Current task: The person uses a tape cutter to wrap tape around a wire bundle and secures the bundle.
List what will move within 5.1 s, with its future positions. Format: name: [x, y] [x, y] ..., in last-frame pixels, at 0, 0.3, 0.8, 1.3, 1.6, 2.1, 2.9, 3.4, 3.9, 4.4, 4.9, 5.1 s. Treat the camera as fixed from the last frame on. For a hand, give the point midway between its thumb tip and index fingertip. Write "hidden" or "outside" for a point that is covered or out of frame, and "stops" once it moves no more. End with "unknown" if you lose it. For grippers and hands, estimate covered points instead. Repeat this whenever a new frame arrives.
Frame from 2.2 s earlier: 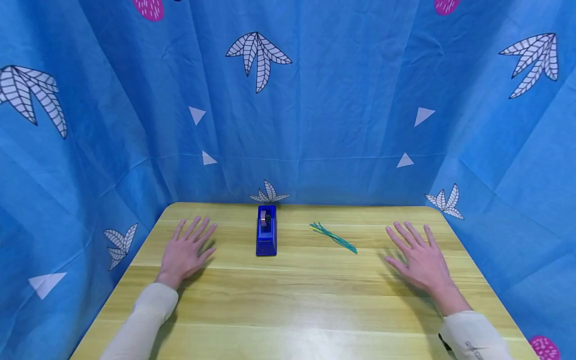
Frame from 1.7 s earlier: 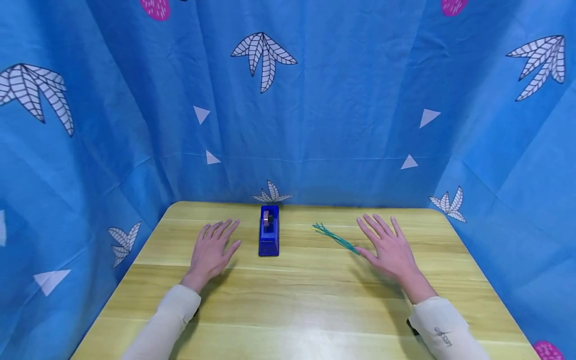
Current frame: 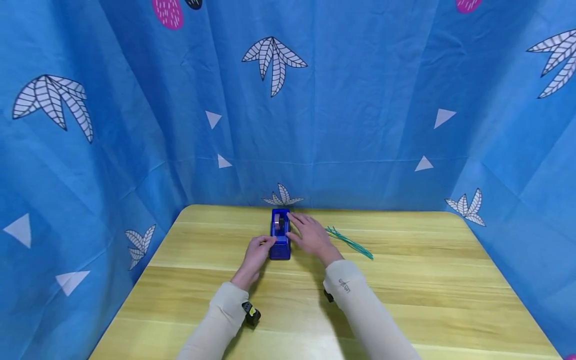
clear tape strip: hidden hidden hidden hidden hidden [278, 230] [278, 228] [278, 229] [278, 233] [278, 238] [278, 244] [278, 247]
left hand: [277, 238] [278, 239] [278, 238] [278, 236] [278, 237] [280, 234] [282, 233] [280, 236] [280, 242] [280, 254] [283, 265] [283, 269]

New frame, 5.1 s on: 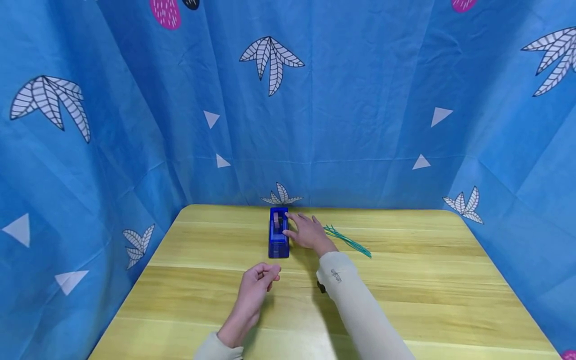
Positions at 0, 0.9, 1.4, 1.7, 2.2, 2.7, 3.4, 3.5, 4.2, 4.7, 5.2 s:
clear tape strip: [276, 246] [280, 260] [282, 270] [281, 273] stops
left hand: [282, 268] [289, 293] [292, 307] [291, 312] stops

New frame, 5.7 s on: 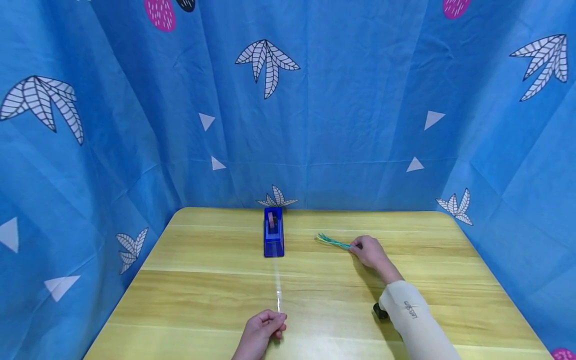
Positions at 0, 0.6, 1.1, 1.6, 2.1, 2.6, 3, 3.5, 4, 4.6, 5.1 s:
green and yellow wire bundle: [342, 245] [345, 245] [344, 244] [343, 245] [336, 249] [317, 261] [298, 275] [284, 291] [277, 298] stops
right hand: [352, 247] [353, 247] [353, 245] [354, 244] [345, 248] [329, 258] [311, 272] [296, 286] [291, 294] stops

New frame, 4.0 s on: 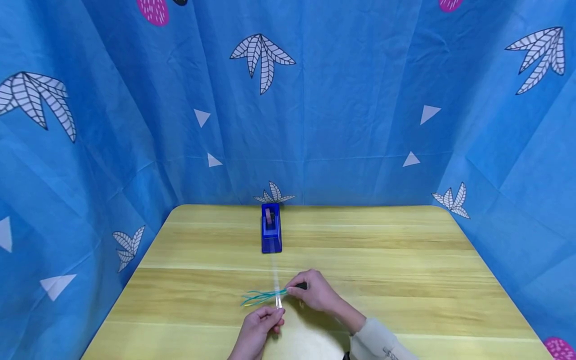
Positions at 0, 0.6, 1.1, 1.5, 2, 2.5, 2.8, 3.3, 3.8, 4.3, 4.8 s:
left hand: [288, 310] [287, 310] [287, 309] [287, 306] [285, 303] [285, 299] [283, 295] [282, 292] [276, 288] [255, 280] [278, 294]

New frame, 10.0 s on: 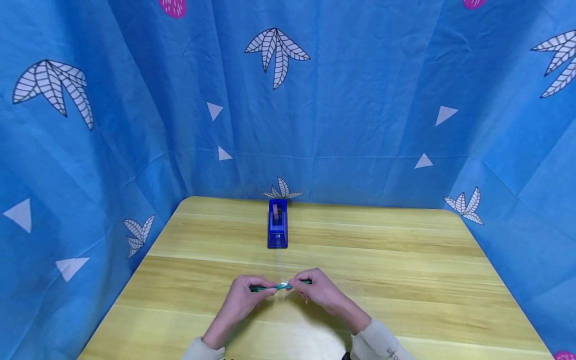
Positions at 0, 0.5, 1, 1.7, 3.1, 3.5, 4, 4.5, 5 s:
left hand: [279, 288] [277, 288] [276, 285] [276, 285] [275, 279] [275, 280] [275, 280] [273, 273] [273, 279]

